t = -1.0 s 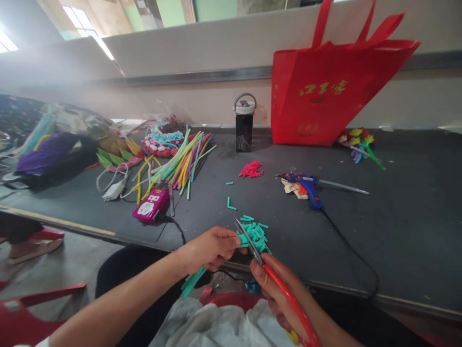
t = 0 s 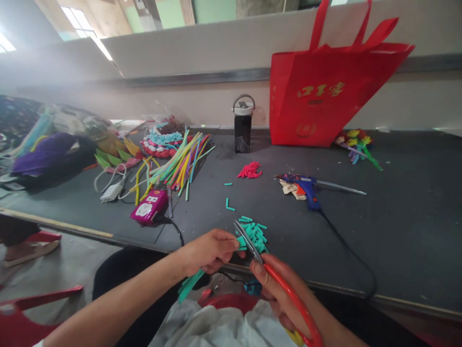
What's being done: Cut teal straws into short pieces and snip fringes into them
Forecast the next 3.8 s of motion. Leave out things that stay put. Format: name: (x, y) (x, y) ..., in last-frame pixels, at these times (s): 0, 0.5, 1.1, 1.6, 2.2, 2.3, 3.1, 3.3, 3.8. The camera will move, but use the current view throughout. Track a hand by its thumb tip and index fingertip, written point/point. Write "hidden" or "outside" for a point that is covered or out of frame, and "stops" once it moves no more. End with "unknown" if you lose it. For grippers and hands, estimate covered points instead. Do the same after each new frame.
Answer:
red and yellow scissors: (267, 270) (278, 271) (282, 287) (302, 262) (292, 260) (286, 266) (293, 263) (283, 274) (276, 280)
bundle of teal straws: (212, 265) (204, 223) (207, 203) (241, 212) (232, 286) (235, 305) (228, 270) (218, 252) (227, 265)
left hand: (245, 243)/(243, 255) (224, 199)/(222, 207) (228, 193)/(226, 194) (254, 198)/(253, 205) (263, 254)/(260, 272) (276, 271)/(270, 294) (251, 248)/(245, 265) (237, 226)/(233, 240) (252, 242)/(250, 258)
right hand: (251, 260)/(254, 275) (261, 266)/(261, 266) (270, 296)/(272, 289) (288, 265)/(288, 260) (275, 265)/(275, 242) (268, 266)/(269, 248) (275, 254)/(270, 245) (271, 265)/(261, 263) (261, 279)/(253, 267)

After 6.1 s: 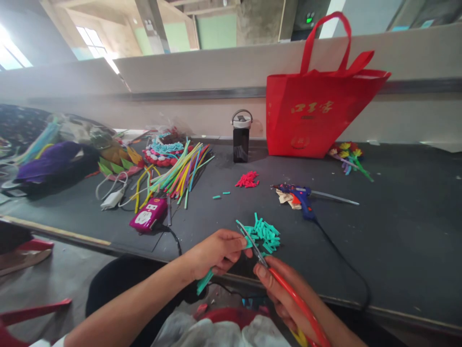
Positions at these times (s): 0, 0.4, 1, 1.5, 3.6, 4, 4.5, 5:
red and yellow scissors: hidden (280, 267) (282, 271) (274, 281) (275, 273) (276, 270) (281, 271) (279, 275)
bundle of teal straws: (222, 260) (228, 300) (236, 297) (221, 250) (232, 258) (233, 252) (255, 280) (254, 278)
left hand: (252, 240)/(249, 255) (267, 283)/(261, 306) (263, 289)/(263, 312) (238, 236)/(234, 251) (259, 246)/(253, 260) (256, 240)/(253, 253) (264, 289)/(272, 272) (266, 288)/(273, 265)

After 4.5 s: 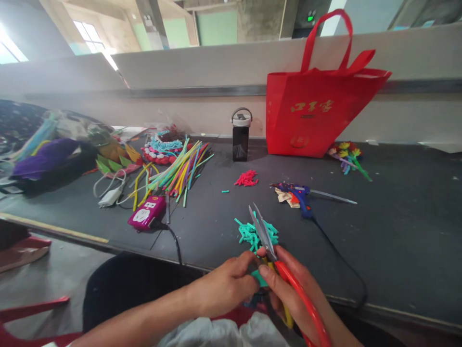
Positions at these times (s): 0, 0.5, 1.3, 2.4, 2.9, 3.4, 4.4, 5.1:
red and yellow scissors: (279, 269) (276, 273) (283, 261) (276, 282) (275, 278) (267, 266) (266, 266) (269, 269)
bundle of teal straws: (253, 279) (252, 276) (249, 251) (240, 249) (242, 247) stops
left hand: (261, 287)/(270, 270) (264, 286)/(271, 264) (251, 255)/(244, 273) (247, 251)/(241, 271) (250, 251)/(243, 268) (247, 242)/(240, 259) (249, 246)/(241, 261) (246, 245)/(240, 257)
right hand: (260, 263)/(258, 258) (259, 269)/(256, 258) (268, 255)/(264, 253) (262, 278)/(254, 270) (259, 271)/(257, 281) (264, 261)/(253, 262) (260, 254)/(252, 268) (256, 257)/(253, 268)

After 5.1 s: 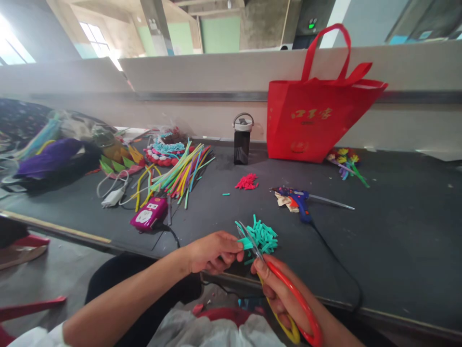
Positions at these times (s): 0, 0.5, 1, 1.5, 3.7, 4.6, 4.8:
red and yellow scissors: (269, 271) (270, 268) (272, 263) (280, 263) (271, 272) (272, 267) (272, 266)
bundle of teal straws: (241, 246) (244, 249) (235, 242) (258, 282) (246, 242) (249, 240) (249, 240)
left hand: (247, 247)/(240, 259) (253, 250)/(244, 263) (241, 241)/(237, 251) (266, 281)/(262, 298) (254, 243)/(248, 254) stops
right hand: (256, 259)/(253, 270) (263, 254)/(255, 268) (266, 250)/(257, 263) (263, 258)/(261, 253) (262, 261)/(256, 276) (262, 254)/(259, 272) (262, 254)/(258, 270)

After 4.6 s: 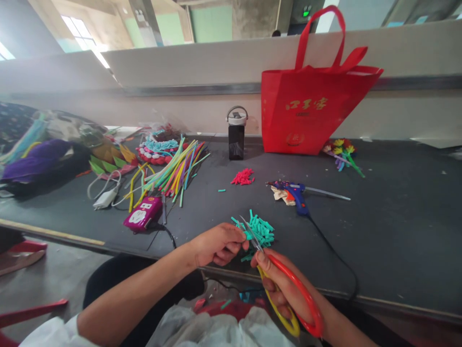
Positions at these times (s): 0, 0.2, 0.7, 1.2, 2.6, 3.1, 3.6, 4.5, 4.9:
red and yellow scissors: (269, 262) (268, 262) (270, 258) (273, 254) (264, 274) (265, 272) (264, 265) (263, 254) (263, 254)
bundle of teal straws: (245, 236) (244, 237) (244, 239) (258, 269) (238, 241) (240, 243) (241, 237) (241, 231) (239, 231)
left hand: (250, 237)/(246, 247) (251, 238)/(245, 248) (249, 237)/(245, 247) (266, 266)/(259, 286) (243, 241)/(237, 255) (247, 242)/(240, 257) (247, 238)/(239, 248) (246, 231)/(242, 242) (241, 229)/(233, 238)
right hand: (258, 250)/(255, 268) (258, 250)/(254, 266) (259, 247)/(257, 264) (256, 252)/(253, 247) (249, 266)/(244, 268) (248, 263)/(244, 269) (253, 253)/(248, 267) (254, 238)/(247, 256) (255, 238)/(247, 257)

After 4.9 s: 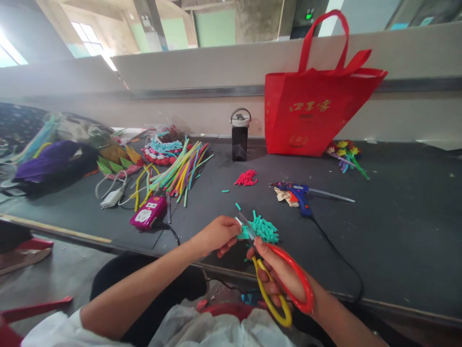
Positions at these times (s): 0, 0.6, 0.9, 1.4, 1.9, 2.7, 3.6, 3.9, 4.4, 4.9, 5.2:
red and yellow scissors: (266, 254) (297, 250) (310, 240) (316, 235) (292, 235) (270, 234) (268, 241) stops
pile of short teal straw pieces: (263, 230) (263, 230) (262, 235) (260, 212) (248, 204) (236, 212) stops
left hand: (244, 229)/(236, 238) (227, 199)/(216, 183) (261, 240)/(251, 204) (266, 214)/(265, 212) (250, 210)/(246, 192) (222, 173)/(223, 175) (229, 148)/(230, 143) (230, 148)/(231, 143) (230, 148)/(230, 142) (228, 152)/(222, 143) (228, 153)/(223, 144)
right hand: (258, 238)/(250, 257) (292, 232)/(272, 247) (308, 223)/(286, 233) (314, 221)/(294, 228) (279, 230)/(284, 225) (275, 241)/(264, 219) (246, 152)/(247, 145) (245, 153)/(246, 145) (244, 154)/(245, 145) (245, 160)/(249, 148) (246, 162)/(244, 150)

